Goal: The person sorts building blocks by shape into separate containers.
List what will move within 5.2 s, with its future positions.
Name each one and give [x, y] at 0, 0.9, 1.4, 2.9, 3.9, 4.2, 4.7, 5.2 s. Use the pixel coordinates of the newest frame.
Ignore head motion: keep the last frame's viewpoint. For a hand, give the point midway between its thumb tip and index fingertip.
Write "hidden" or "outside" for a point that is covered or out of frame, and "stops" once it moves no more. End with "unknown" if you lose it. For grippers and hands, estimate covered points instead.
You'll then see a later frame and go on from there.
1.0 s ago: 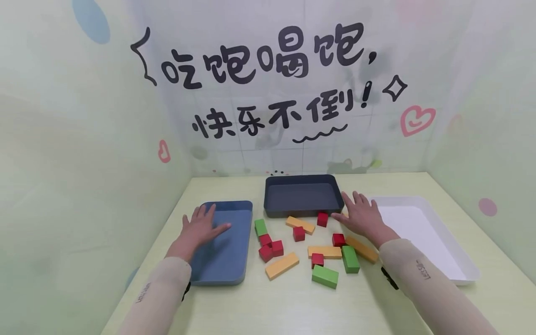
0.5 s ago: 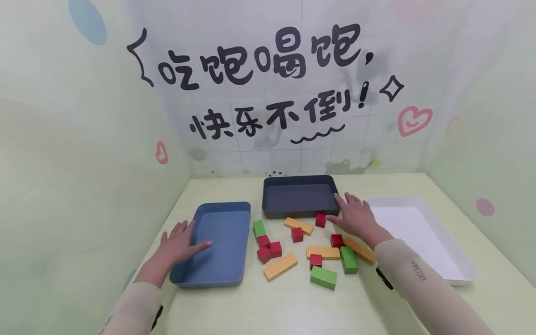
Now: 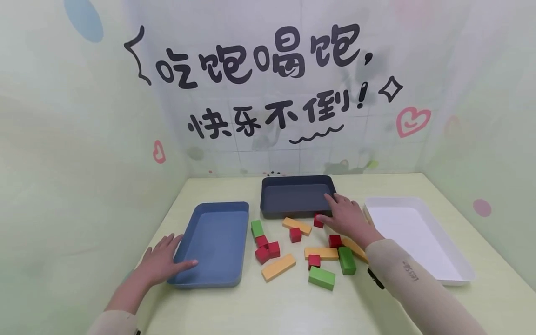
green rectangular block: [257, 228] [257, 228] [257, 226] [220, 244] [214, 263] stops
left hand: [183, 248] [176, 265] stops
right hand: [314, 207] [265, 221] [251, 235] [219, 243] [243, 234] [283, 232] [317, 263] [319, 275]

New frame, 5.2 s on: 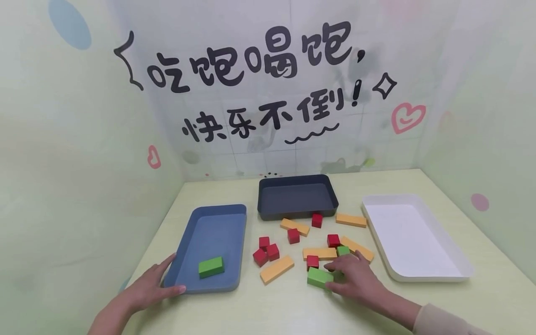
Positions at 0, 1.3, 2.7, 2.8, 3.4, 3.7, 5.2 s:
green rectangular block: [320, 278] [284, 252] [218, 253] stops
right hand: [317, 276] [277, 249] [226, 232] [232, 230] [298, 220] [327, 228] [341, 250]

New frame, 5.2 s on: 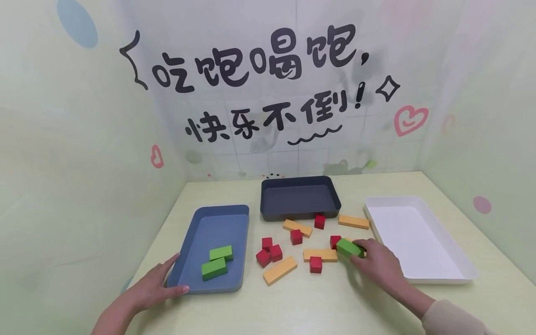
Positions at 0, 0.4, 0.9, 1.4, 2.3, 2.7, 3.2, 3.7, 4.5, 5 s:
green rectangular block: [350, 248] [333, 238] [287, 224] [260, 219] [226, 232] stops
left hand: [176, 271] [176, 271] [176, 271] [177, 271] [177, 270] [176, 264] [192, 247] [217, 242] [255, 226] [268, 223]
right hand: [344, 251] [326, 239] [282, 224] [254, 219] [232, 215] [264, 208] [314, 201] [330, 202] [326, 204] [326, 205]

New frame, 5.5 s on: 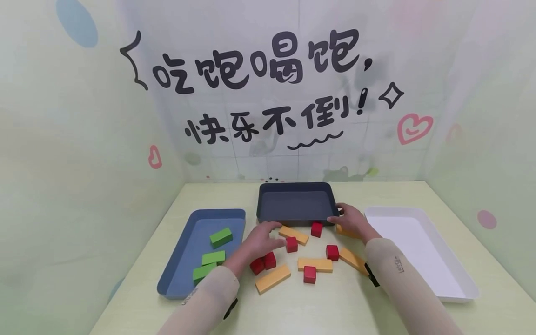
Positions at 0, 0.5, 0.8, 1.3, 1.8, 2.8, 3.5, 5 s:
red cube: [291, 245] [292, 243] [292, 243] [292, 241] [283, 205] [280, 203] hidden [273, 203]
left hand: [277, 233] [284, 240] [284, 243] [284, 241] [275, 206] [274, 194] [287, 196] [312, 228]

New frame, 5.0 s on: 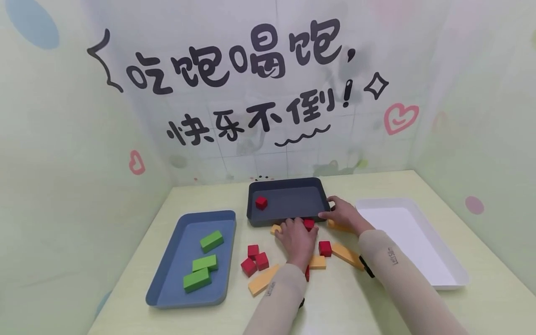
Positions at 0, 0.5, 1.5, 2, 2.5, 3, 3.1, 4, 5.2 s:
red cube: [308, 225] [309, 224] [261, 184] [273, 190] [269, 203] stops
left hand: [302, 226] [303, 226] [254, 184] [265, 192] [263, 190] [259, 188] [260, 188] [246, 223] [239, 261]

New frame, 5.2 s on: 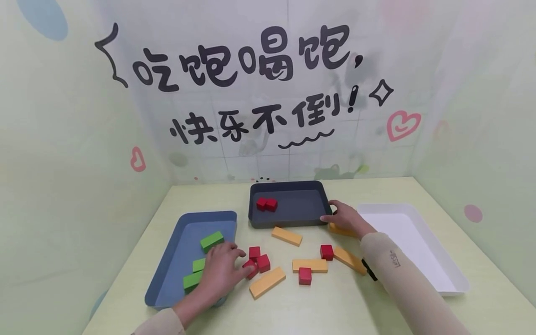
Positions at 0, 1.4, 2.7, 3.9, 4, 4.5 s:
red cube: [250, 269] [251, 246] [273, 198] [293, 205] stops
left hand: [242, 262] [244, 248] [267, 199] [269, 186] [268, 186] [253, 211]

